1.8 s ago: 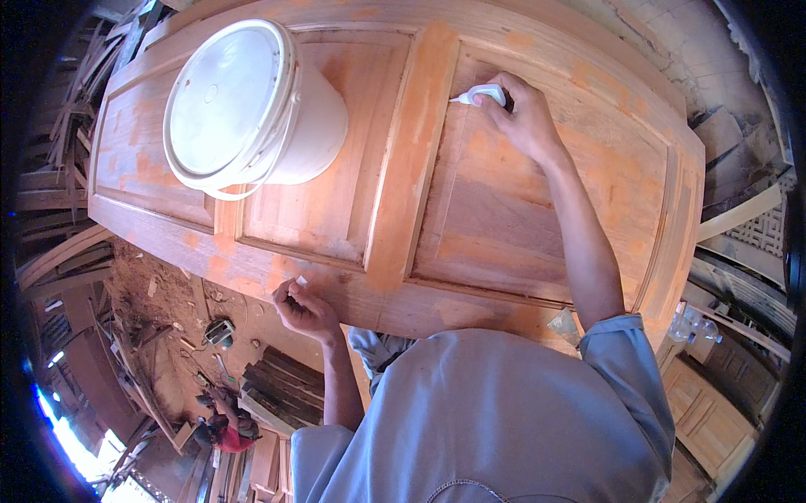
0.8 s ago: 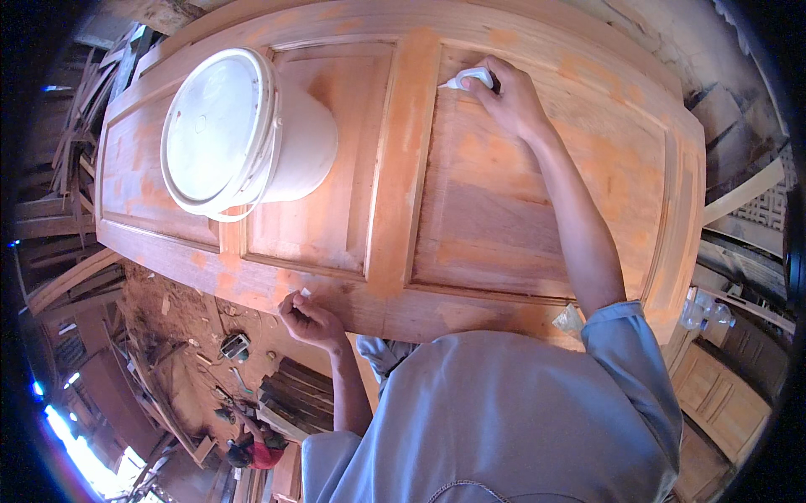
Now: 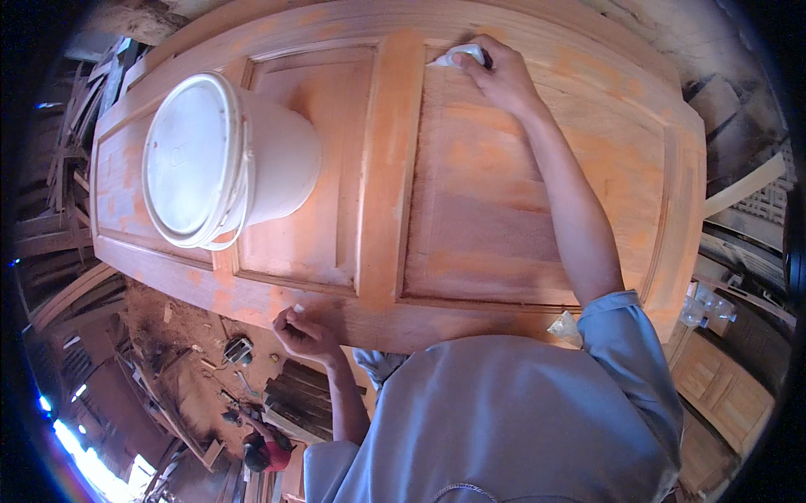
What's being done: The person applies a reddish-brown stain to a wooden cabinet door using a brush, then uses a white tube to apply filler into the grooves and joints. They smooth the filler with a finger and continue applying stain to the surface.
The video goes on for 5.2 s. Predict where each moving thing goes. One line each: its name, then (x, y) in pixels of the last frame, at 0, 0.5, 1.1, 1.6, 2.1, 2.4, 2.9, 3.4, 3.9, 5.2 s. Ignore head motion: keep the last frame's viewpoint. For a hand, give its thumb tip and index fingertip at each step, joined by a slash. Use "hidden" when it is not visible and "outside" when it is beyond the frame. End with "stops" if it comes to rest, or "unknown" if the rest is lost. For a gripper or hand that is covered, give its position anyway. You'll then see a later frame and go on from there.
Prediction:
small white glue bottle: (461, 55) (460, 48) (459, 60) (458, 85) (486, 64) (465, 59) (462, 59) (466, 61) (496, 68) (534, 81)
right hand: (454, 56)/(466, 57) (454, 50)/(461, 42) (451, 62)/(461, 55) (449, 89)/(460, 80) (479, 59)/(490, 66) (461, 60)/(472, 56) (457, 59)/(471, 56) (460, 59)/(471, 58) (491, 67)/(500, 67) (538, 75)/(537, 75)

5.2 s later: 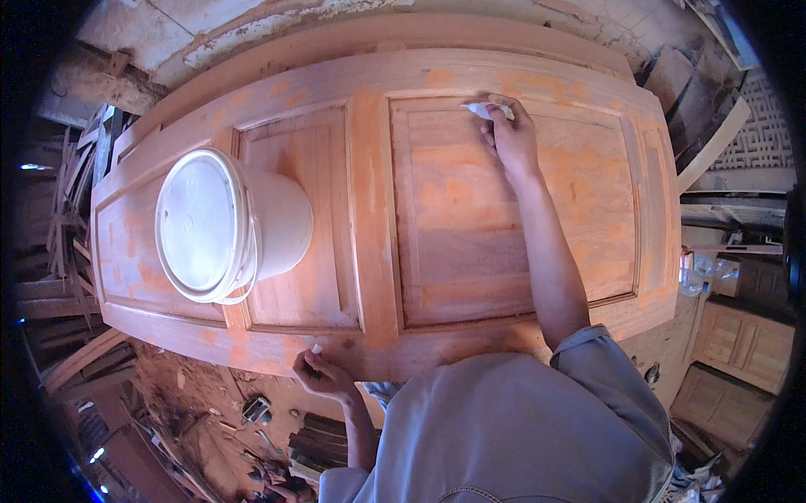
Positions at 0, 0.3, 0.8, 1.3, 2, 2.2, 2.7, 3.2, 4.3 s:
small white glue bottle: (489, 111) (473, 111) (463, 112) (456, 116) (450, 112) (447, 111) (451, 110) (419, 115) (484, 113)
right hand: (491, 104)/(490, 104) (462, 105)/(469, 106) (453, 106)/(467, 103) (446, 118)/(465, 107) (454, 126)/(461, 111) (453, 124)/(457, 109) (463, 127)/(456, 107) (435, 130)/(424, 107) (499, 131)/(490, 105)

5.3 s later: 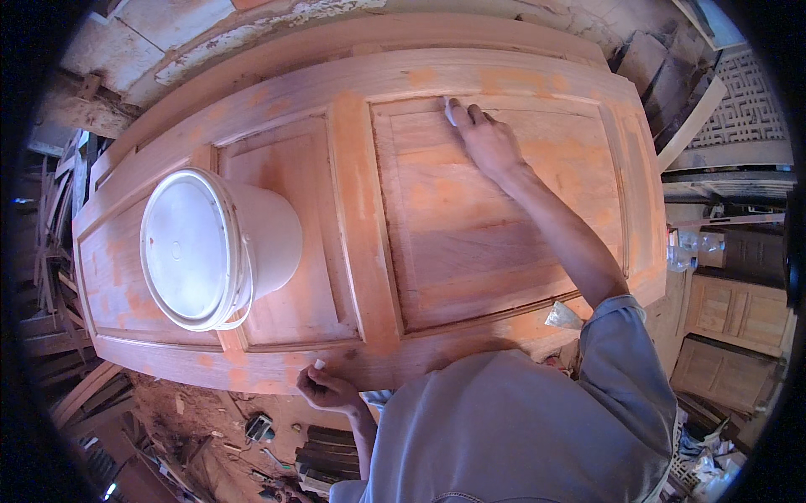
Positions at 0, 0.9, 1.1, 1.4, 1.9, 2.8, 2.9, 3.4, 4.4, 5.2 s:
small white glue bottle: (452, 112) (502, 111) (503, 110) (518, 111) (507, 110) (553, 114) (553, 114) (566, 116) (580, 118) (592, 118)
small white bottle cap: (319, 363) (316, 363) (317, 363) (315, 364) (313, 362) (310, 363) (310, 363) (308, 363) (301, 364) (301, 364)
left hand: (306, 371)/(311, 370) (304, 370)/(309, 368) (302, 370)/(308, 368) (302, 370)/(307, 369) (300, 369)/(304, 367) (298, 369)/(300, 368) (298, 369)/(300, 368) (296, 371)/(298, 368) (291, 369)/(290, 367) (290, 371)/(289, 369)
right hand: (466, 128)/(456, 102) (520, 127)/(506, 99) (520, 127)/(508, 101) (533, 128)/(522, 99) (519, 125)/(511, 101) (560, 128)/(556, 105) (560, 129)/(556, 105) (574, 130)/(570, 109) (586, 133)/(584, 111) (599, 136)/(597, 113)

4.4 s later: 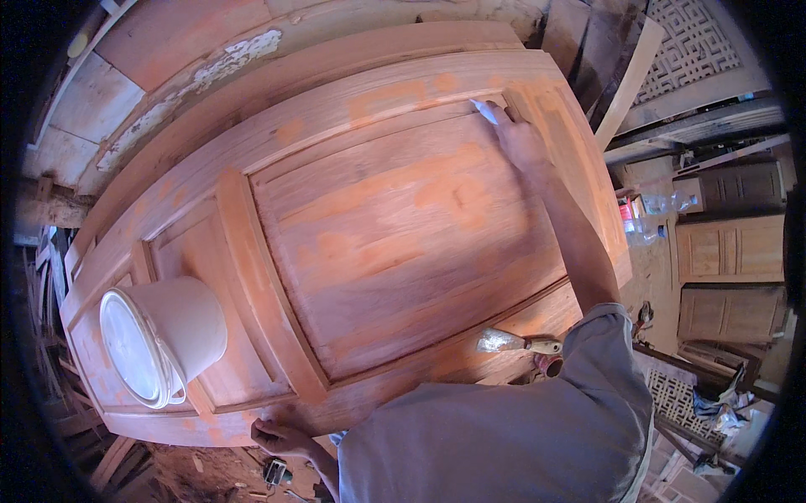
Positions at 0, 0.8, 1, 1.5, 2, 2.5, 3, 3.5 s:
small white glue bottle: (486, 112) (503, 107) (503, 106) (509, 107) (504, 104) (499, 106) (499, 106) (566, 166)
small white bottle cap: (264, 416) (263, 417) (263, 417) (263, 418) (263, 417) (264, 415) (264, 414) (295, 380)
left hand: (255, 423)/(257, 420) (254, 425)/(256, 422) (253, 425)/(255, 422) (254, 426)/(256, 422) (255, 425)/(257, 421) (257, 422)/(257, 418) (256, 422)/(259, 419) (297, 380)/(293, 375)
right hand: (498, 126)/(489, 104) (516, 124)/(508, 100) (517, 124)/(510, 100) (520, 121)/(516, 102) (516, 120)/(514, 98) (510, 124)/(508, 101) (509, 122)/(503, 97) (562, 166)/(563, 154)

